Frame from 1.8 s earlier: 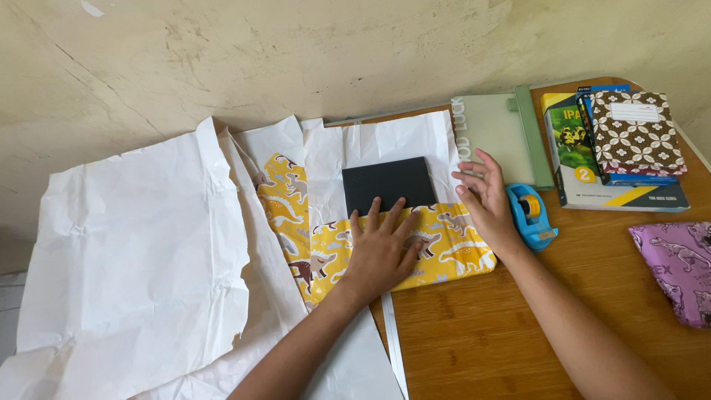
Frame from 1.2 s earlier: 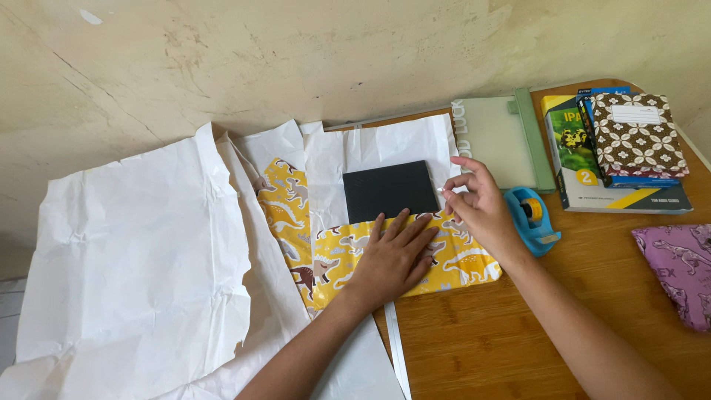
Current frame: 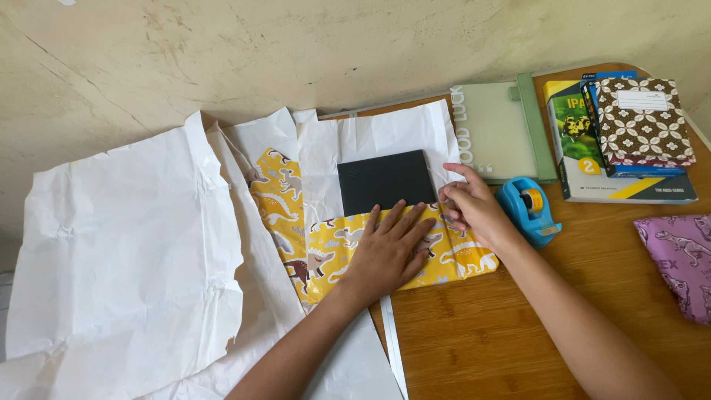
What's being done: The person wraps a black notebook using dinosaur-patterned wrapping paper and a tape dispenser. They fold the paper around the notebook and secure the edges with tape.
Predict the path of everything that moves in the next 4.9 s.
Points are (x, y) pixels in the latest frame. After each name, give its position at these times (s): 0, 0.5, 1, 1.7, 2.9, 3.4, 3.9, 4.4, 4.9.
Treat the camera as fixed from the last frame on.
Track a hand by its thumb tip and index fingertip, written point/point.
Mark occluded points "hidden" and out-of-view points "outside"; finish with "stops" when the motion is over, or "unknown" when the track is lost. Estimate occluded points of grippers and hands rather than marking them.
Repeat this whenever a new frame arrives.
right hand: (447, 192)/(443, 169) (444, 194)/(440, 170) (443, 194)/(438, 171) (441, 194)/(436, 171) (434, 205)/(428, 180) (432, 206)/(424, 180) (432, 205)/(425, 178) (434, 205)/(423, 177) (438, 211)/(426, 179)

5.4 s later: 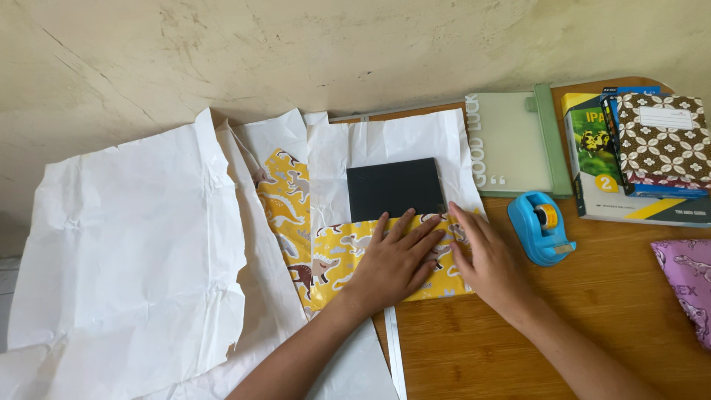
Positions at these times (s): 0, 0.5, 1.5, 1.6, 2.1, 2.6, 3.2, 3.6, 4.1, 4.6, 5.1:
left hand: (433, 263)/(440, 230) (434, 263)/(440, 230) (429, 262)/(425, 228) (430, 262)/(425, 228) (434, 261)/(421, 215) stops
right hand: (451, 245)/(450, 205) (453, 245)/(447, 205) (461, 253)/(437, 216) (462, 253)/(439, 217) (457, 254)/(440, 218) (459, 258)/(431, 223) (456, 251)/(433, 217) (456, 250)/(433, 218) stops

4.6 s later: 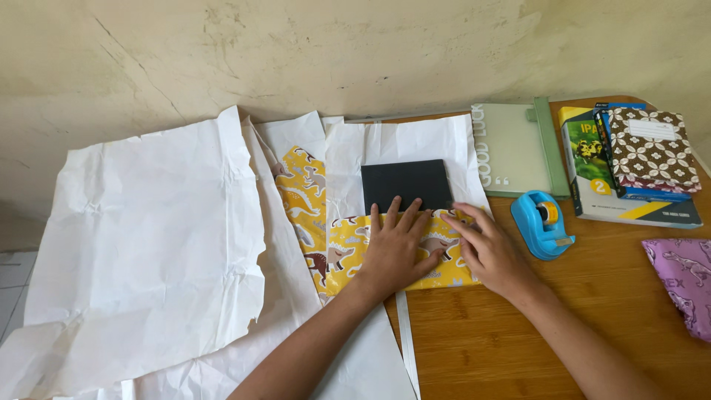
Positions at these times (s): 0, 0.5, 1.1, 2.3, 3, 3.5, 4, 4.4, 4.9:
left hand: (440, 252)/(426, 208) (438, 252)/(426, 208) (440, 253)/(427, 210) (440, 254)/(431, 211) (455, 240)/(457, 217) (526, 241)/(536, 196) (524, 242)/(543, 210) stops
right hand: (463, 239)/(444, 215) (461, 238)/(443, 214) (461, 240)/(444, 214) (460, 239)/(449, 217) (571, 191)/(572, 173) (556, 219)/(567, 191) (543, 229)/(553, 196) (542, 231)/(551, 197) (544, 231)/(560, 195)

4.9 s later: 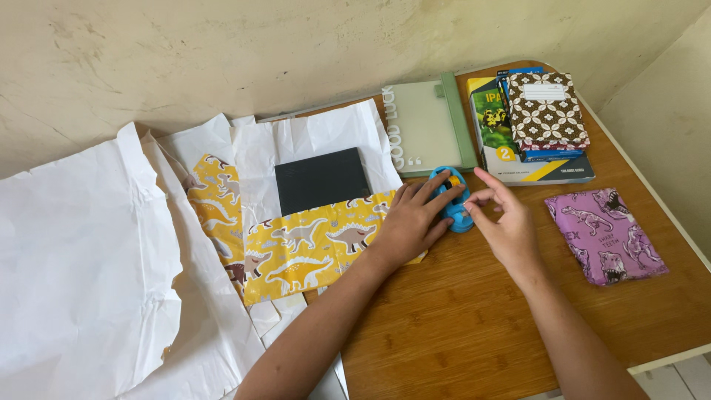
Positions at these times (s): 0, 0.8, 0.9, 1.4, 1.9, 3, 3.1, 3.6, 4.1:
piece of clear tape: hidden hidden hidden (468, 200) (469, 215) (473, 220) stops
left hand: (450, 224)/(461, 188) (449, 225)/(461, 186) (449, 225)/(461, 187) (448, 226)/(459, 186) (449, 227)/(460, 179) (448, 224)/(463, 187) (448, 225)/(468, 198) (448, 231)/(472, 211) (445, 229)/(469, 208)
right hand: (467, 208)/(476, 170) (470, 209)/(475, 202) (467, 208)/(472, 200) (476, 204)/(480, 194) (473, 215)/(478, 196) (479, 228)/(475, 225) (481, 224)/(476, 226) (475, 223)/(471, 230) (481, 222)/(472, 231)

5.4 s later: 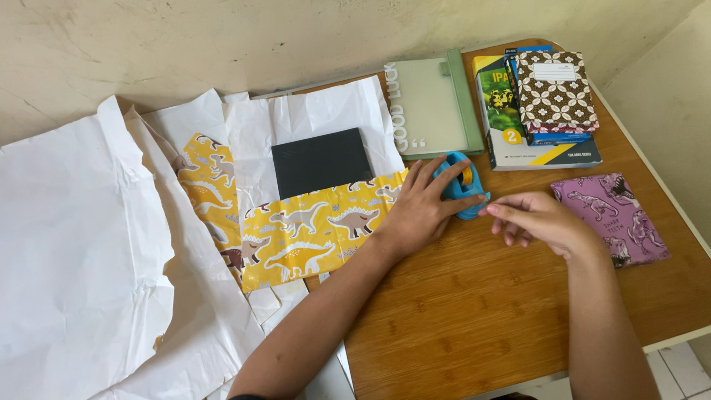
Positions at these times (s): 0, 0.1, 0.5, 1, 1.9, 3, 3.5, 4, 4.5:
piece of clear tape: (485, 203) (485, 202) (485, 205) (490, 208) (484, 205) (468, 192) (464, 190) (462, 191) (470, 191)
left hand: (450, 214)/(482, 200) (450, 215)/(482, 201) (451, 215)/(480, 203) (450, 215)/(482, 203) (449, 214)/(480, 202) (460, 202)/(465, 186) (455, 201)/(459, 189) (455, 199)/(458, 192) (454, 195)/(455, 187)
right hand: (493, 210)/(485, 217) (491, 208)/(486, 215) (485, 212)/(490, 220) (493, 214)/(497, 221) (486, 210)/(488, 221) (478, 200)/(472, 190) (470, 201)/(466, 191) (468, 202)/(466, 194) (482, 193)/(482, 171)

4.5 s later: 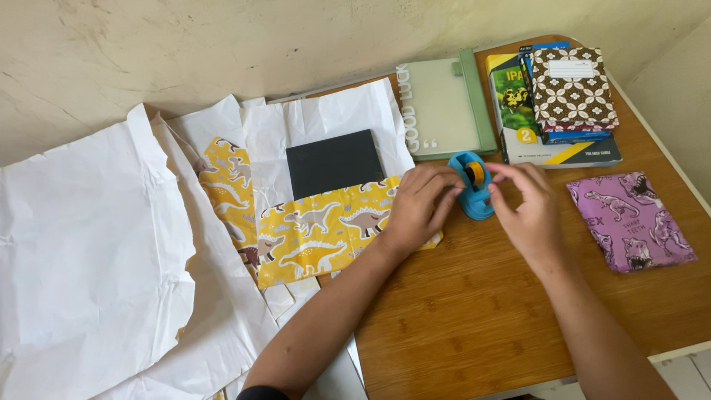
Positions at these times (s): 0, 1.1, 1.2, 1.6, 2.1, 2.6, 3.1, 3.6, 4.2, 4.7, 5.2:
piece of clear tape: (475, 187) (467, 192) (472, 183) (483, 177) (483, 182) (407, 204) (370, 187) (373, 178) (372, 191) stops
left hand: (459, 191)/(459, 183) (458, 204)/(465, 179) (456, 203)/(465, 175) (440, 185)/(453, 179) (333, 106)/(338, 96) (345, 213)/(352, 195) (344, 216)/(351, 193) (343, 219)/(352, 195) (342, 221)/(353, 195) (342, 220)/(354, 194) (342, 220)/(359, 193)
right hand: (489, 188)/(488, 167) (472, 195)/(480, 163) (482, 191)/(495, 156) (492, 187)/(508, 155) (496, 195)/(507, 166) (434, 215)/(430, 181) (392, 189)/(391, 164) (381, 183)/(380, 162) (382, 185)/(375, 174) (375, 189)/(368, 173) (376, 188)/(371, 171)

